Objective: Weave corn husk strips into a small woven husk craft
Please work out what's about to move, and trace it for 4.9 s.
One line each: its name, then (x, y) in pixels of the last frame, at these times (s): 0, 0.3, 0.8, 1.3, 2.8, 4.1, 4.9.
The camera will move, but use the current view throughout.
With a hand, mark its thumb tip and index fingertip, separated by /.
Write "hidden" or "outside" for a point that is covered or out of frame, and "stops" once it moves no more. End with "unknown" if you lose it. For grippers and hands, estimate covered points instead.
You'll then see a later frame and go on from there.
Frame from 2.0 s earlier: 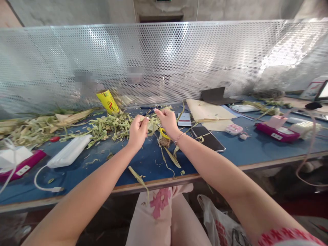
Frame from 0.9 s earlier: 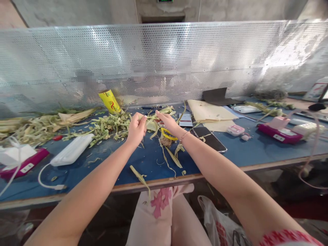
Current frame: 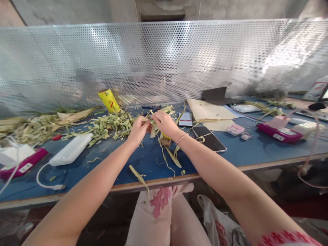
knotted pale green corn husk strips: (150, 117) (144, 119) (145, 118) (146, 117) (147, 124) (144, 124) (148, 116)
left hand: (149, 121)/(148, 122) (144, 119)/(142, 121) (141, 114)/(138, 121) (145, 117)/(142, 124) (144, 122)/(144, 127) (137, 119)/(138, 126) (141, 113)/(140, 117)
right hand: (152, 116)/(156, 124) (147, 120)/(149, 125) (149, 118)/(152, 122) (149, 117)/(154, 123) (148, 116)/(148, 123) (150, 117)/(150, 123) (154, 112)/(155, 118)

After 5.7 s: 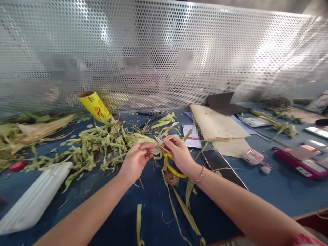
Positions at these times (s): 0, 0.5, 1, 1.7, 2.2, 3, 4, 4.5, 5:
knotted pale green corn husk strips: (158, 146) (154, 148) (152, 150) (147, 146) (156, 145) (158, 148) (153, 151) (152, 154) (151, 155)
left hand: (149, 149)/(150, 145) (157, 154)/(156, 147) (157, 151)/(156, 146) (153, 155)/(149, 134) (151, 162)/(150, 143) (153, 149)/(156, 146) (151, 146)/(152, 149) (149, 147)/(152, 151) unknown
right hand: (163, 139)/(165, 143) (160, 144)/(163, 146) (159, 148)/(161, 150) (162, 147)/(165, 134) (163, 145)/(160, 143) (161, 147)/(162, 146) (163, 152)/(162, 149) (155, 159)/(156, 165) (154, 160)/(157, 167)

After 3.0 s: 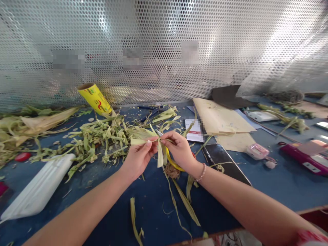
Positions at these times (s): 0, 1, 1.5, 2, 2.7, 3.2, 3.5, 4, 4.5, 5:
knotted pale green corn husk strips: (158, 141) (153, 144) (152, 148) (152, 148) (159, 143) (160, 144) (159, 143) (155, 140) (153, 143) (157, 145)
left hand: (153, 142)/(156, 139) (151, 139)/(152, 142) (149, 140)/(152, 145) unknown
right hand: (162, 140)/(162, 140) (163, 145)/(162, 142) (156, 152)/(157, 158) (154, 153)/(158, 160) (160, 140)/(163, 148) (160, 142)/(163, 149) (160, 142)/(164, 150) (160, 148)/(159, 139) (160, 147)/(154, 148) (162, 145)/(158, 148)

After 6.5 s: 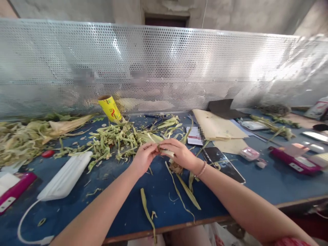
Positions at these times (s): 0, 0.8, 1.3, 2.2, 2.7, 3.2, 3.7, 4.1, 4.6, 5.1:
knotted pale green corn husk strips: (159, 148) (165, 148) (165, 147) (163, 148) (166, 148) (165, 150) (165, 151) (164, 149) (166, 147) (166, 146)
left hand: (158, 145)/(157, 150) (166, 151)/(162, 157) (166, 150)/(160, 156) (162, 148)/(164, 158) (168, 151)/(166, 163) (162, 148)/(160, 160) (162, 148)/(160, 157) (161, 151)/(159, 148) (163, 147)/(161, 148) (164, 148)/(161, 148)
right hand: (165, 153)/(157, 148) (166, 143)/(168, 143) (171, 143)/(168, 145) (165, 152)/(162, 153) (167, 143)/(163, 145) (168, 147)/(169, 156) (164, 153)/(169, 154) (166, 147)/(169, 147) (168, 143)/(171, 144) (168, 144)/(168, 146)

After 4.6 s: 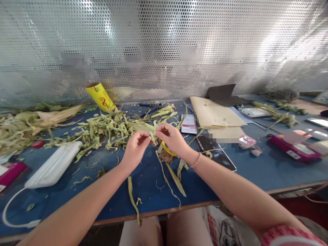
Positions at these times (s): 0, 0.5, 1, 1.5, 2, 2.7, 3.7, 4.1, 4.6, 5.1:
knotted pale green corn husk strips: (153, 137) (153, 136) (152, 137) (151, 136) (154, 136) (150, 137) (154, 139) (145, 138) (153, 135) (151, 138)
left hand: (150, 137)/(149, 138) (151, 138)/(149, 138) (151, 138)/(150, 139) (149, 136)/(148, 139) (151, 141)/(150, 142) (146, 135)/(146, 140) (149, 137)/(147, 140) (138, 129)/(136, 134) (144, 130)/(145, 134) (147, 134)/(143, 144)
right hand: (155, 133)/(158, 134) (156, 134)/(156, 136) (154, 135)/(155, 136) (156, 132)/(155, 132) (157, 130)/(161, 139) (152, 136)/(155, 143) (166, 120)/(168, 128) (161, 123)/(162, 130) (154, 134)/(156, 136) (149, 143)/(149, 140)

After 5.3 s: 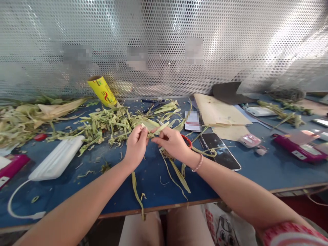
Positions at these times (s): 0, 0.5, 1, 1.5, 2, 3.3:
left hand: (147, 128)/(144, 138) (142, 125)/(141, 134) (155, 134)/(154, 138) (158, 137)/(155, 140) (158, 136)/(155, 140) (152, 127)/(148, 137)
right hand: (152, 139)/(162, 143) (153, 138)/(157, 139) (159, 130)/(159, 137) (161, 129)/(160, 133) (161, 127)/(159, 132) (157, 141)/(155, 145)

